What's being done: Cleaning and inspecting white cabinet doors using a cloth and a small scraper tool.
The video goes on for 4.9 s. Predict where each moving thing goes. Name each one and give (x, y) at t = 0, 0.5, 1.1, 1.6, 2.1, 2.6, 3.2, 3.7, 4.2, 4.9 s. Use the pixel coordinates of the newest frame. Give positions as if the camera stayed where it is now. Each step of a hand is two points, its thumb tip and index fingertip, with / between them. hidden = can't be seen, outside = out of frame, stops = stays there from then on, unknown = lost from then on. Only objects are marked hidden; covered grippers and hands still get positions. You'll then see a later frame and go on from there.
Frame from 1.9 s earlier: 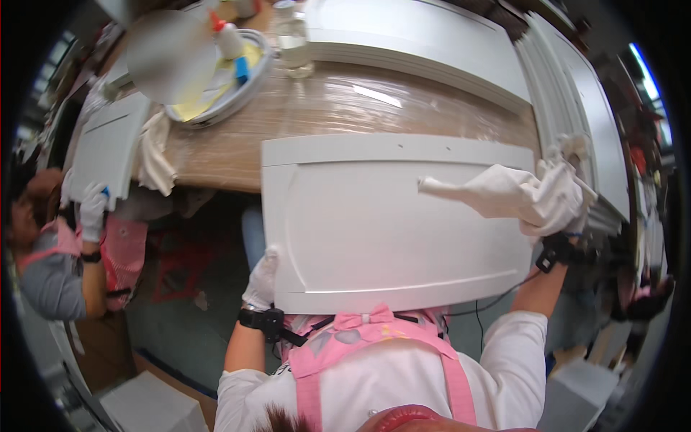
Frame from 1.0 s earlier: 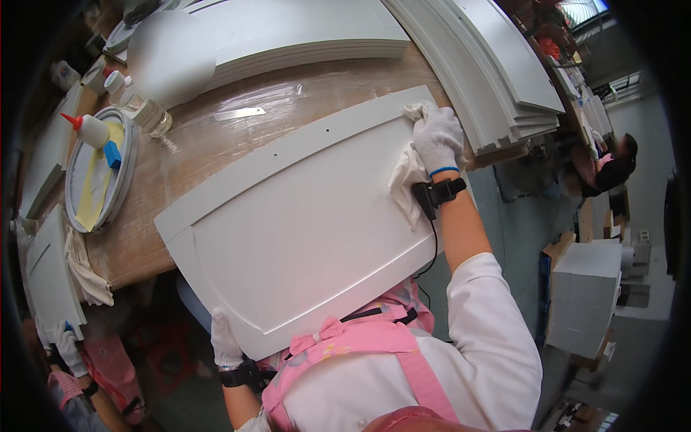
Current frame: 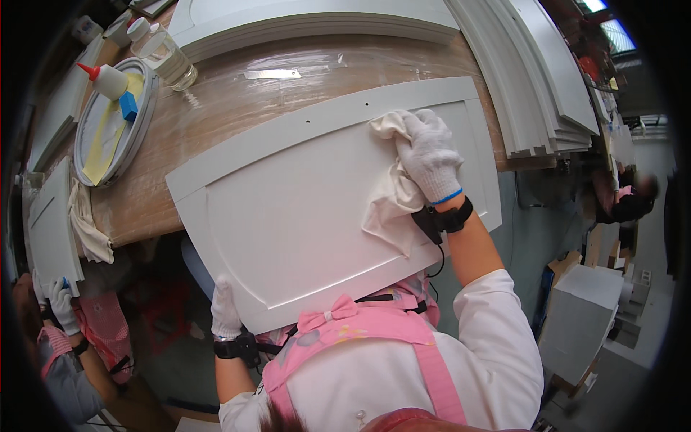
white cabinet door: (340, 203) (340, 203) (342, 193) (343, 200) (345, 196) (327, 201) (334, 201) (333, 205) (297, 220) (309, 226)
cream cleaning cloth: (391, 194) (429, 196) (374, 176) (372, 200) (352, 161) (377, 136) (232, 227) (220, 231) (362, 138) (270, 128)
left hand: (215, 281)/(238, 266) (217, 287)/(240, 277) (212, 286)/(229, 270) (208, 285)/(223, 272) (214, 285)/(229, 270) (220, 278)/(248, 261) (229, 284)/(258, 275) (234, 281)/(262, 288) (221, 296)/(250, 268) (255, 306)/(243, 274)
right hand: (396, 136)/(395, 118) (445, 158)/(459, 121) (398, 145)/(419, 118) (363, 161)/(364, 130) (360, 112)/(359, 102) (403, 128)/(423, 95) (252, 223)/(232, 191) (233, 207)/(222, 182) (382, 119)/(379, 101) (220, 170)/(214, 157)

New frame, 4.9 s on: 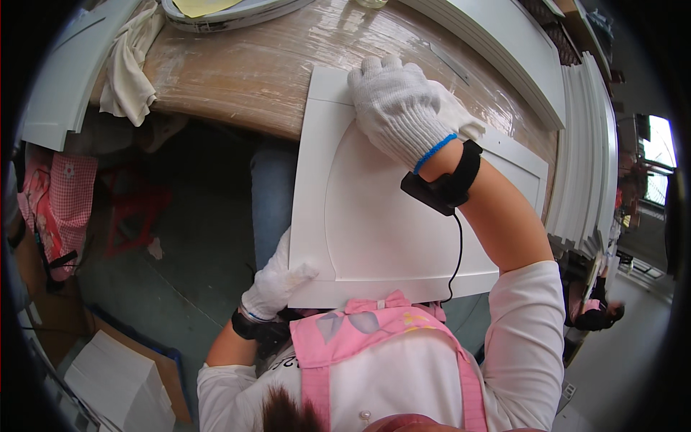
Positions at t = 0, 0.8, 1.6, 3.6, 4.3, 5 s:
white cabinet door: (416, 211) (426, 206) (410, 183) (425, 179) (442, 186) (443, 180)
cream cleaning cloth: (453, 112) (476, 113) (449, 135) (500, 187) (408, 229) (518, 268)
left hand: (314, 265)/(302, 222) (308, 267)/(306, 225) (229, 240)/(302, 209) (281, 233)/(297, 221) (299, 231)/(315, 205) (299, 211)/(293, 188)
right hand: (371, 106)/(370, 90) (399, 85)/(399, 75) (437, 157)/(454, 119) (535, 161)/(514, 144) (419, 219)/(387, 206) (544, 248)/(535, 241)

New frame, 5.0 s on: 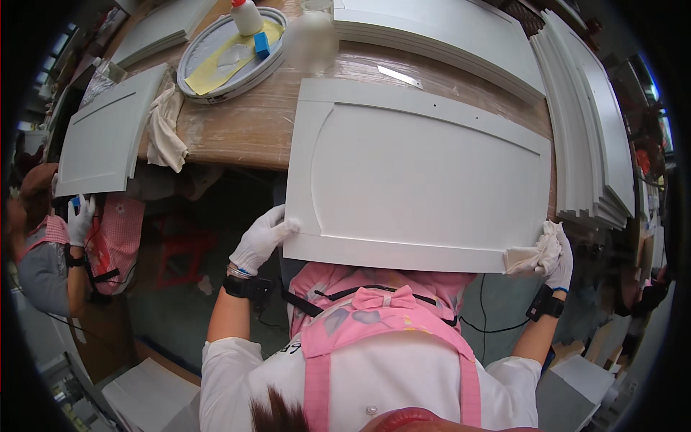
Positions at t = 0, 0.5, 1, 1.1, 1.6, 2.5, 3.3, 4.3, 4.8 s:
white cabinet door: (421, 178) (418, 175) (404, 195) (416, 188) (403, 200) (402, 201) (393, 182) (397, 163) (408, 157)
cream cleaning cloth: (537, 254) (533, 212) (623, 217) (607, 225) (542, 249) hidden (519, 205) (482, 281) (493, 269)
left hand: (296, 222)/(296, 208) (288, 196)/(285, 188) (213, 144)/(232, 128) (220, 148)/(231, 129) (274, 220)/(261, 189) (226, 213)/(241, 201) (256, 132)/(257, 133) (251, 150)/(244, 143) (255, 194)/(283, 190)
right hand: (559, 224)/(548, 221) (554, 184)/(546, 177) (623, 240)/(619, 216) (604, 245)/(604, 224) (537, 251)/(527, 248) (571, 238)/(568, 228) (532, 170)/(530, 167) (511, 245)/(475, 259) (513, 237)/(492, 250)

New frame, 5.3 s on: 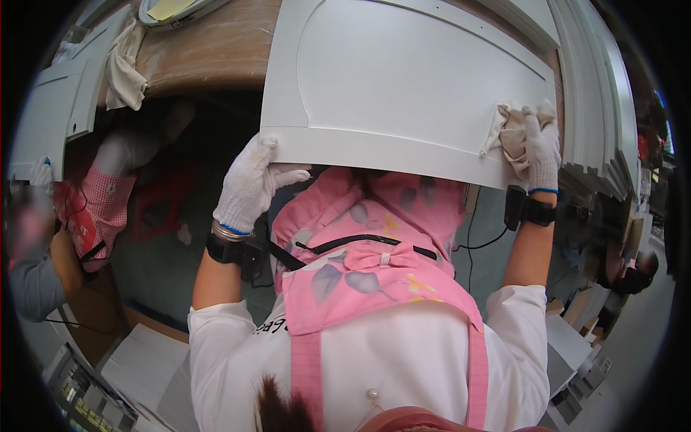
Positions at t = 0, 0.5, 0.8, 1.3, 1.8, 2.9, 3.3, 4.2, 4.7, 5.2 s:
white cabinet door: (416, 81) (422, 81) (434, 71) (437, 79) stops
cream cleaning cloth: (510, 135) (436, 151) (455, 133) (529, 175) (520, 140) (539, 216) (534, 219) (536, 150) (452, 136) (461, 142)
clear plastic bottle: outside outside outside outside outside (486, 131) (496, 121) outside (392, 10) (392, 10)
left hand: (266, 135)/(288, 131) (260, 133)/(282, 127) (263, 85)/(248, 75) outside outside (454, 116)/(488, 102) (458, 106)/(488, 89) (382, 10)/outside (316, 44)/(320, 12) (322, 43)/(328, 11)
right hand: (521, 111)/(533, 106) (418, 175)/(422, 138) (446, 157)/(448, 125) (522, 172)/(532, 150) (520, 143)/(536, 122) (534, 214)/(546, 202) (531, 220)/(547, 209) (533, 159)/(543, 141) (445, 156)/(446, 142) (456, 165)/(449, 153)

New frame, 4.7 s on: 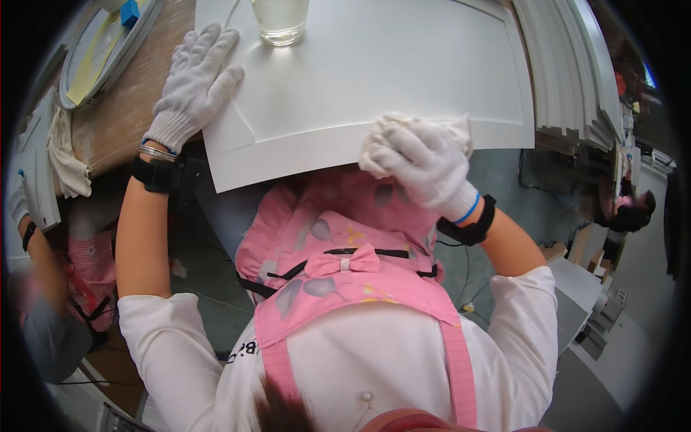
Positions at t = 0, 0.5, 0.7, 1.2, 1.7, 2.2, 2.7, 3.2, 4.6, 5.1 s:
cream cleaning cloth: (394, 138) (409, 140) (429, 140) (381, 137) (421, 124) (419, 126) (350, 127) (322, 120) (428, 128) (491, 136)
right hand: (390, 163)/(388, 148) (408, 166)/(396, 156) (422, 164)/(413, 157) (370, 159)/(362, 152) (406, 124)/(403, 118) (408, 146)/(399, 130) (353, 149)/(337, 133) (341, 148)/(325, 135) (397, 151)/(394, 130) (466, 151)/(469, 142)

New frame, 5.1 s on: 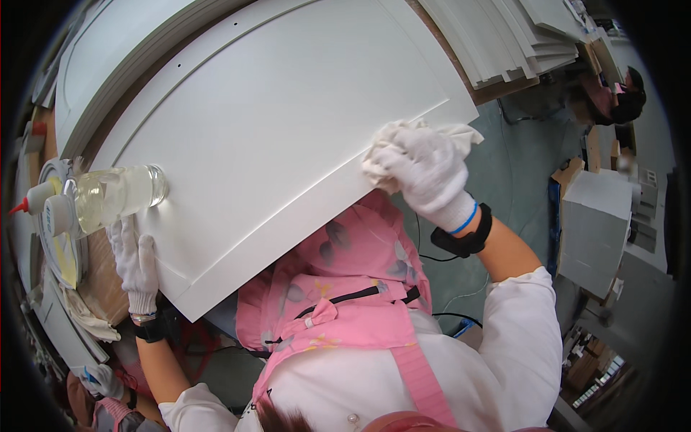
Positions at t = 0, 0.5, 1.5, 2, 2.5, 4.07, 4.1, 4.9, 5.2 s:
cream cleaning cloth: (399, 146) (369, 153) (448, 108) (432, 123) (444, 106) (462, 146) (460, 136) (502, 116) (473, 111)
left hand: (146, 242)/(142, 232) (144, 236)/(126, 209) (142, 234)/(125, 207) (142, 234)/(125, 208) (142, 233)/(125, 205) (152, 241)/(130, 213) (156, 248)/(132, 221) (176, 282)/(156, 267) (175, 282)/(156, 267)
right hand: (377, 180)/(373, 171) (363, 180)/(359, 167) (455, 104)/(460, 97) (449, 109)/(455, 104) (452, 102)/(456, 97) (488, 126)/(478, 101) (476, 122)/(470, 98) (502, 115)/(510, 110) (469, 113)/(477, 108)

